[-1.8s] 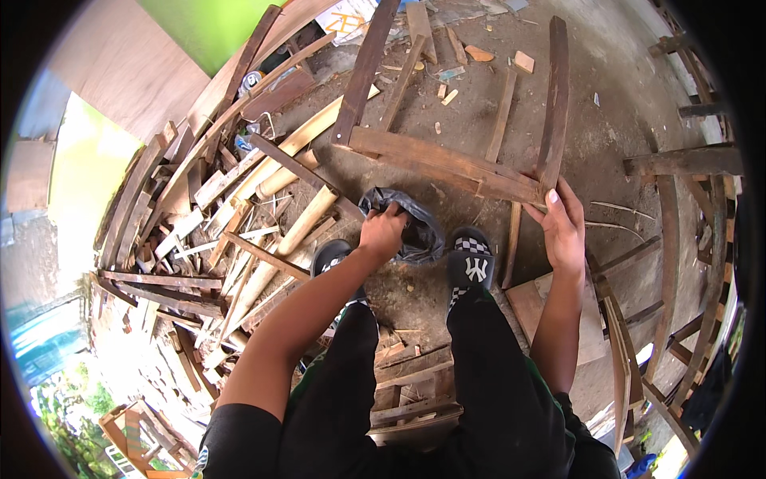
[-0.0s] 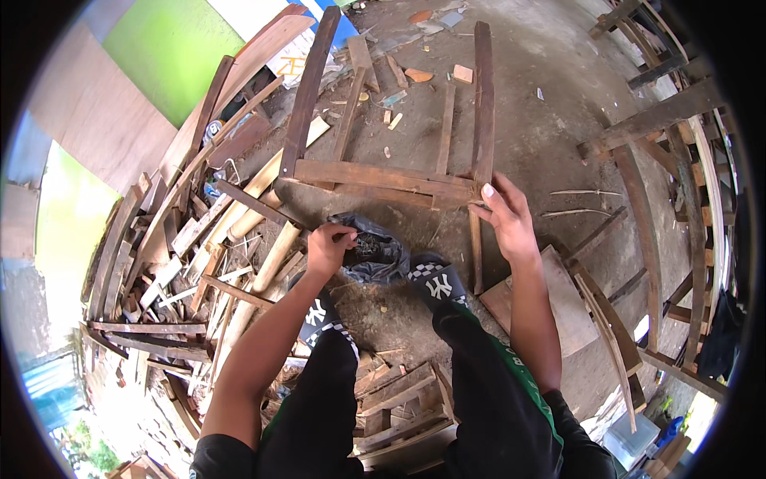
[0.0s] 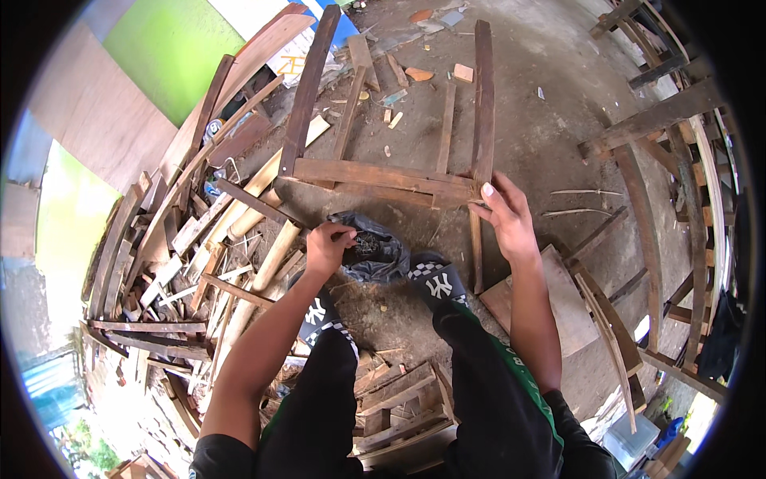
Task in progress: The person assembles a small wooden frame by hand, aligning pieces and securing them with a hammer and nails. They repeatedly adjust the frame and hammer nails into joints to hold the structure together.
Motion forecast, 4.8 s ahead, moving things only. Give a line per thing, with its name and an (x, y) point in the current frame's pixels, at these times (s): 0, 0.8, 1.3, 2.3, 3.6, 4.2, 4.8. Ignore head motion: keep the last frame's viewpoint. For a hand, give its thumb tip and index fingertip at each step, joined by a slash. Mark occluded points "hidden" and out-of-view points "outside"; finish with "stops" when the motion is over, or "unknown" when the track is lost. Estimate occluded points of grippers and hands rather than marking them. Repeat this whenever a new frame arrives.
dark wooden frame: (385, 177) (384, 176) (380, 179) (381, 179) (376, 177) stops
left hand: (352, 232)/(350, 230) (344, 225)/(346, 225) (347, 234)/(351, 234) (357, 257)/(360, 249) (467, 181)/(502, 163) (470, 204)/(508, 147) (473, 208)/(509, 144)
right hand: (486, 183)/(475, 170) (484, 182)/(474, 170) (481, 185)/(468, 173) (485, 184)/(469, 171) (472, 188)/(464, 169) (474, 192)/(464, 173) (499, 179)/(503, 160)

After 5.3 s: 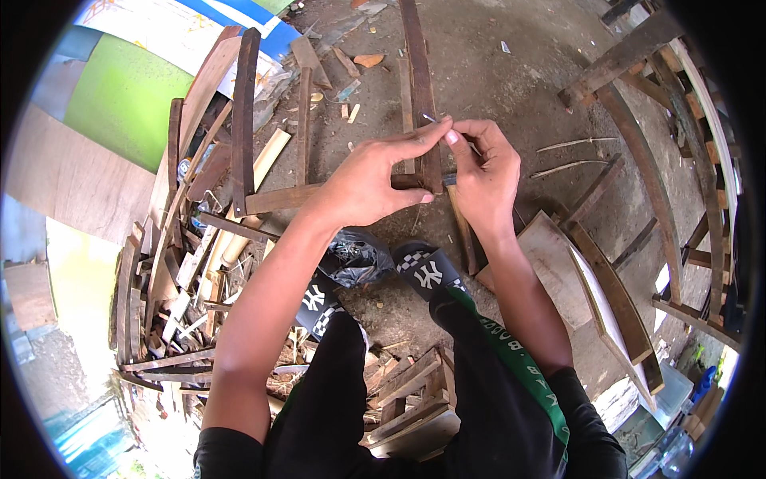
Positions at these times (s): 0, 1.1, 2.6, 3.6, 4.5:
small metal nail: (436, 123) (462, 130) (479, 168) (473, 178) (432, 185)
left hand: (427, 201)/(452, 123) (447, 159)/(431, 145) (449, 162)/(425, 148) stops
right hand: (456, 133)/(454, 130) (470, 141)/(466, 142) (494, 172)/(494, 164) (476, 176)/(471, 163) (444, 189)/(441, 173)

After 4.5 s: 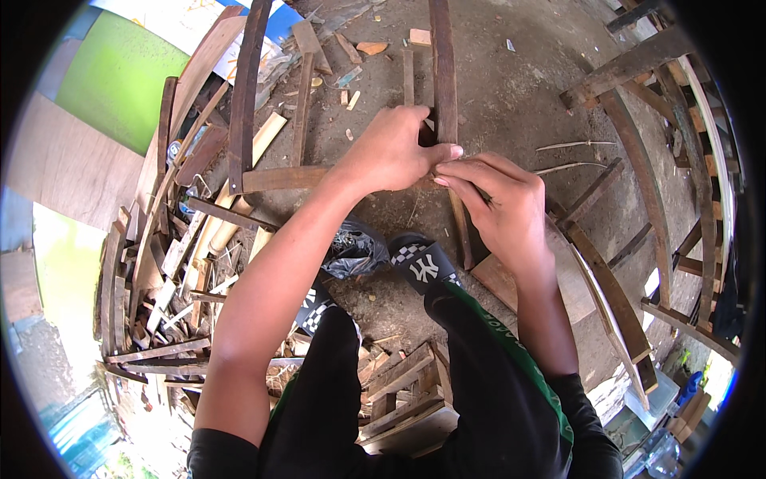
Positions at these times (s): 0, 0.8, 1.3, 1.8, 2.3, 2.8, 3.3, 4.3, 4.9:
small metal nail: (440, 175) (456, 167) (453, 167) (455, 168) (456, 170) (456, 176) (452, 165) (451, 174) (456, 172)
right hand: (453, 180)/(451, 163) (460, 172)/(467, 166) (456, 172)/(460, 166) (457, 177)/(457, 173) (460, 175)/(463, 177) (460, 182)/(462, 181) (458, 173)/(461, 171) (449, 183)/(459, 165) (506, 169)/(503, 164)

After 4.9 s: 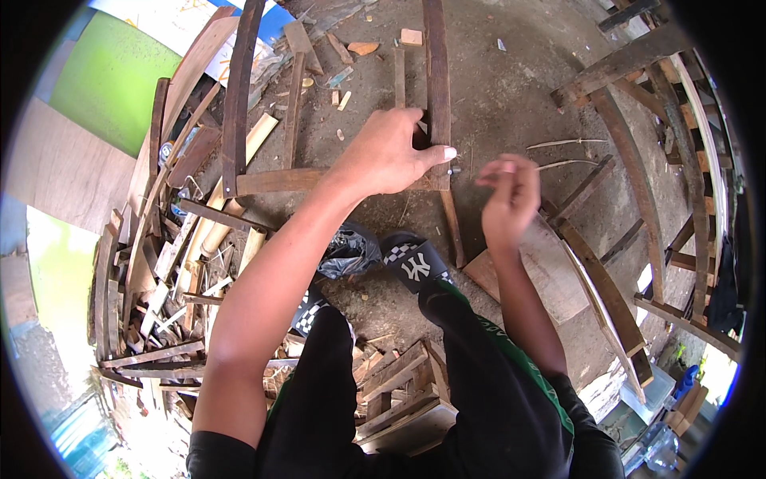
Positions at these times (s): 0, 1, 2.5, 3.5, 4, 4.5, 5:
claw hammer with wooden handle: hidden (538, 201) (510, 194) (507, 192) (531, 204) (489, 194) (517, 197)
right hand: (500, 168)/(496, 163) (531, 255)/(543, 201) (532, 253)/(522, 198) (533, 260)/(529, 196) (530, 259)/(526, 204) (525, 258)/(514, 195) (527, 255)/(528, 204)

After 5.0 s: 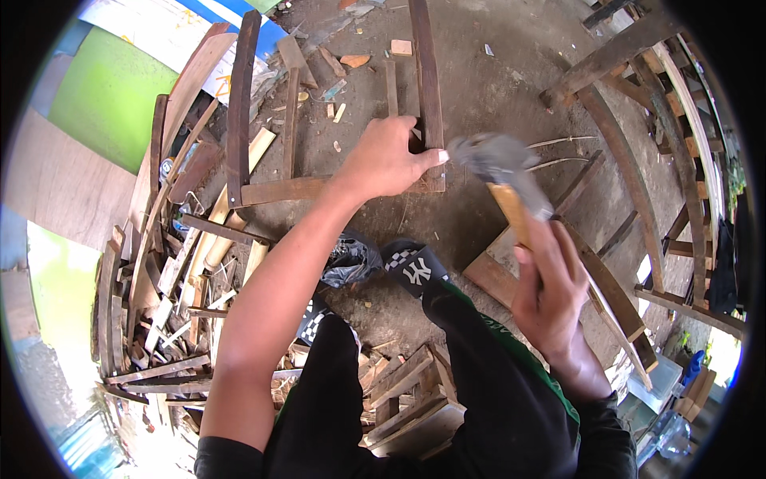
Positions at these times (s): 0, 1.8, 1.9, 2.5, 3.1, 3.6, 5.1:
claw hammer with wooden handle: (509, 196) (514, 209) (533, 214) (481, 204) (477, 205) (476, 205) (489, 198)
right hand: (522, 250)/(519, 202) (522, 260)/(525, 206) (528, 259)/(539, 207) (511, 259)/(503, 203) (517, 257)/(508, 208) (508, 254)/(500, 198) (513, 249)/(507, 193)

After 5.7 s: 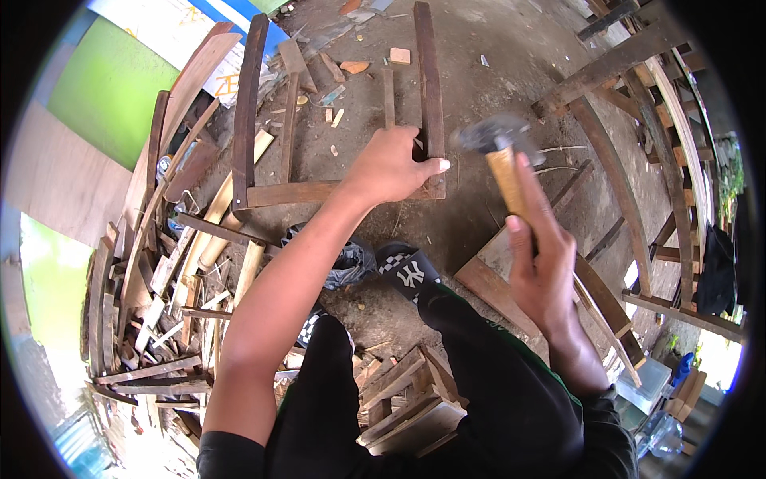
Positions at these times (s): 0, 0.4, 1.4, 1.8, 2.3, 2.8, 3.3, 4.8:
dark wooden frame: (326, 192) (325, 192) (321, 191) (320, 191) (321, 192) (323, 192) (326, 191) (303, 190)
claw hammer with wooden handle: (504, 170) (473, 192) (471, 196) (464, 199) (461, 201) (459, 202) (464, 200) (461, 191)
left hand: (439, 167)/(422, 156) (430, 163)/(423, 152) (431, 160)/(415, 152) (435, 156)/(418, 149) (443, 163)/(413, 143) (441, 159)/(414, 154) (440, 160)/(415, 152) (415, 153)/(403, 148)
right hand: (517, 216)/(521, 161) (488, 230)/(487, 183) (475, 215)/(472, 182) (472, 217)/(466, 185) (466, 209)/(446, 235) (464, 209)/(441, 231) (466, 210)/(444, 229) (485, 239)/(478, 178)

